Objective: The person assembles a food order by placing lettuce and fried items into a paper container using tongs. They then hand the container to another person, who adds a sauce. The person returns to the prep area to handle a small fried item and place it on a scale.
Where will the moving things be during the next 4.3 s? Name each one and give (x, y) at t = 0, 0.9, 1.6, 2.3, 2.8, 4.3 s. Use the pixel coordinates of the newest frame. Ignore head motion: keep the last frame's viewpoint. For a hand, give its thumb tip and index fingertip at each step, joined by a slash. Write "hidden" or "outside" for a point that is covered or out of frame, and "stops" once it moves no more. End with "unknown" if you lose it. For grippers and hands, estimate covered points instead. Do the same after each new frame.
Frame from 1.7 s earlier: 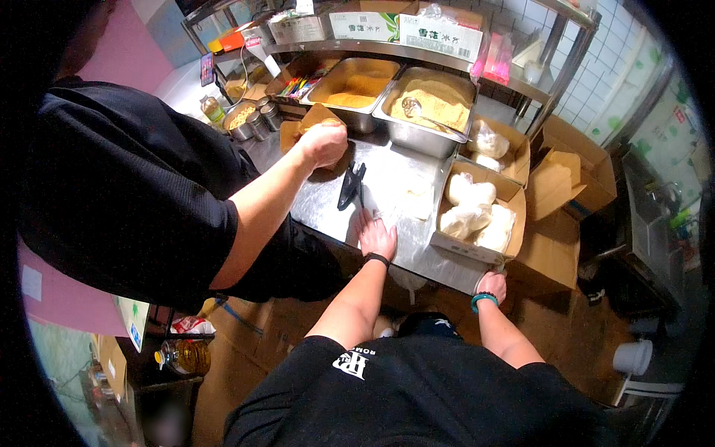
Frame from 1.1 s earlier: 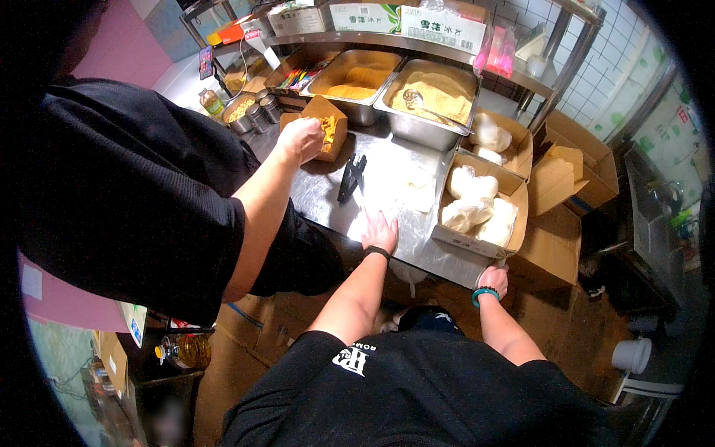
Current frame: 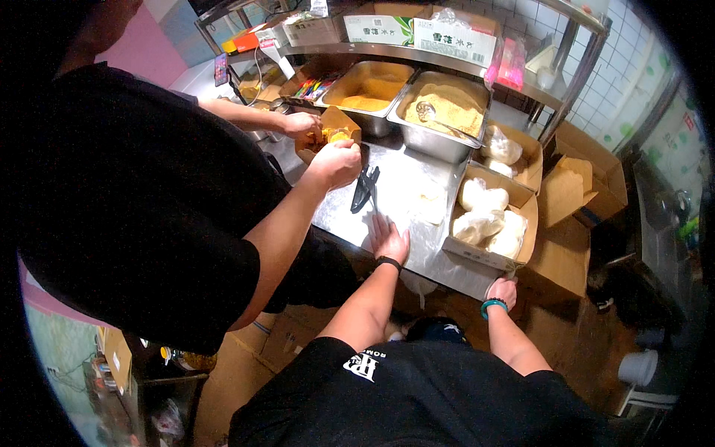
fried chicken piece: hidden hidden hidden (338, 127) (333, 132) (327, 116)
right hand: (506, 278)/(503, 287) (505, 278)/(504, 286) (507, 276)/(511, 283) (438, 147)/(439, 144) (336, 130)/(327, 130) (335, 115)/(346, 115)

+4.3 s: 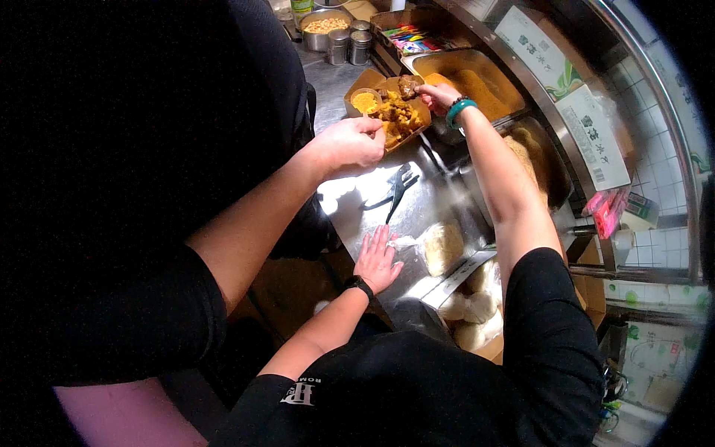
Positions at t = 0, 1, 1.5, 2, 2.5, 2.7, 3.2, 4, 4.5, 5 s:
fried chicken piece: (409, 87) (404, 274) (269, 334) (188, 444) outside outside outside hidden hidden hidden
left hand: (399, 262)/(393, 238) (377, 296)/(373, 274) (288, 354)/(265, 352) outside outside outside outside unknown
right hand: (416, 89)/(428, 98) (420, 276)/(408, 260) (295, 315)/(282, 299) (205, 440)/(193, 426) outside outside outside unknown

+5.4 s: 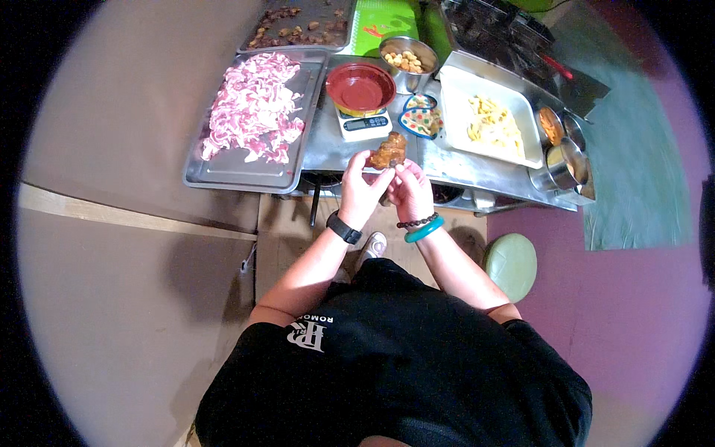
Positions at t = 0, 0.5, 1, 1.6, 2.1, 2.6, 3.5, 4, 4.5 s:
fried chicken piece: (389, 152) (367, 92) (360, 98) (361, 88) stops
small browned meat chunk: hidden hidden hidden hidden hidden hidden (333, 42) (331, 44) outside
left hand: (388, 170)/(376, 154) (363, 100)/(350, 95) (357, 98)/(347, 97) (369, 87)/(362, 86) (422, 190)/(436, 171) (444, 231)/(452, 237) (321, 197)/(321, 188) (320, 200)/(321, 189) (313, 202)/(317, 190)
right hand: (400, 166)/(398, 165) (433, 140)/(428, 134) (446, 165)/(444, 161) (432, 168)/(429, 171) (440, 168)/(431, 158) (473, 207)/(457, 214) (359, 50)/(355, 37) (340, 51)/(330, 44) (396, 6)/outside

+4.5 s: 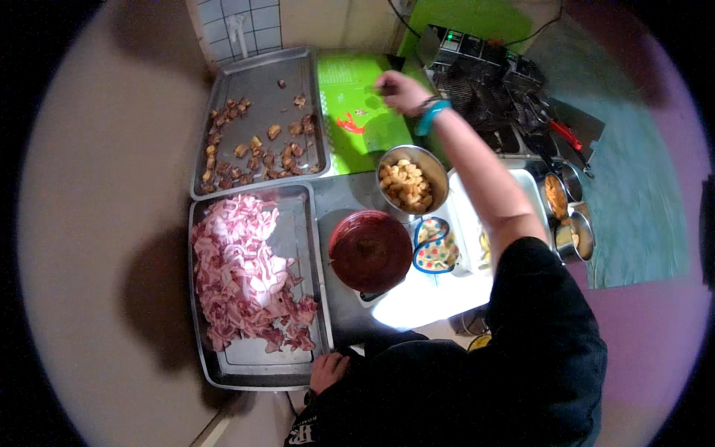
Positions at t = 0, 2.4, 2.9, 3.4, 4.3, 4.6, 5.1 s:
fried chicken piece: (369, 250) (369, 250) (369, 250) (369, 250) (369, 250) (375, 242) (385, 230)
dotted oven mitt with blue trim: (435, 246) (435, 246) (432, 242) (435, 238) (426, 300) stops
right hand: (384, 100)/(375, 86) (448, 263)/(449, 256) (425, 260)/(429, 233) (439, 245)/(438, 233) (423, 260)/(425, 248) (369, 244)/(372, 236) (394, 222)/(394, 218)

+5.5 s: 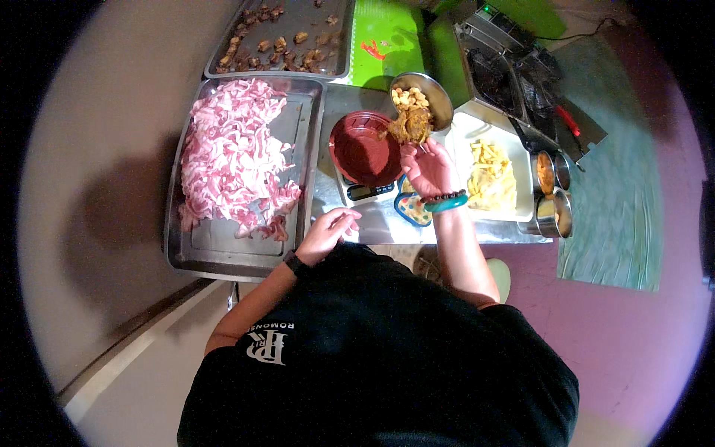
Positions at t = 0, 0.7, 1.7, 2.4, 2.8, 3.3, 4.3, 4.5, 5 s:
fried chicken piece: (410, 126) (528, 370) (449, 331) (361, 159) (367, 154) stops
left hand: (352, 217)/(359, 218) (346, 238)/(354, 236) (344, 243)/(354, 240) (344, 243)/(353, 244) (344, 245)/(351, 245) (335, 247)/(344, 245) (418, 233)/(424, 216) (423, 224)/(427, 199) (417, 224)/(418, 199)
right hand: (432, 140)/(416, 139) (523, 377)/(468, 395) (454, 316)/(412, 322) (370, 161)/(378, 155) (402, 127)/(399, 124) (397, 128)/(401, 124) (575, 231)/(575, 231) (591, 211)/(590, 210) (571, 181)/(573, 177)

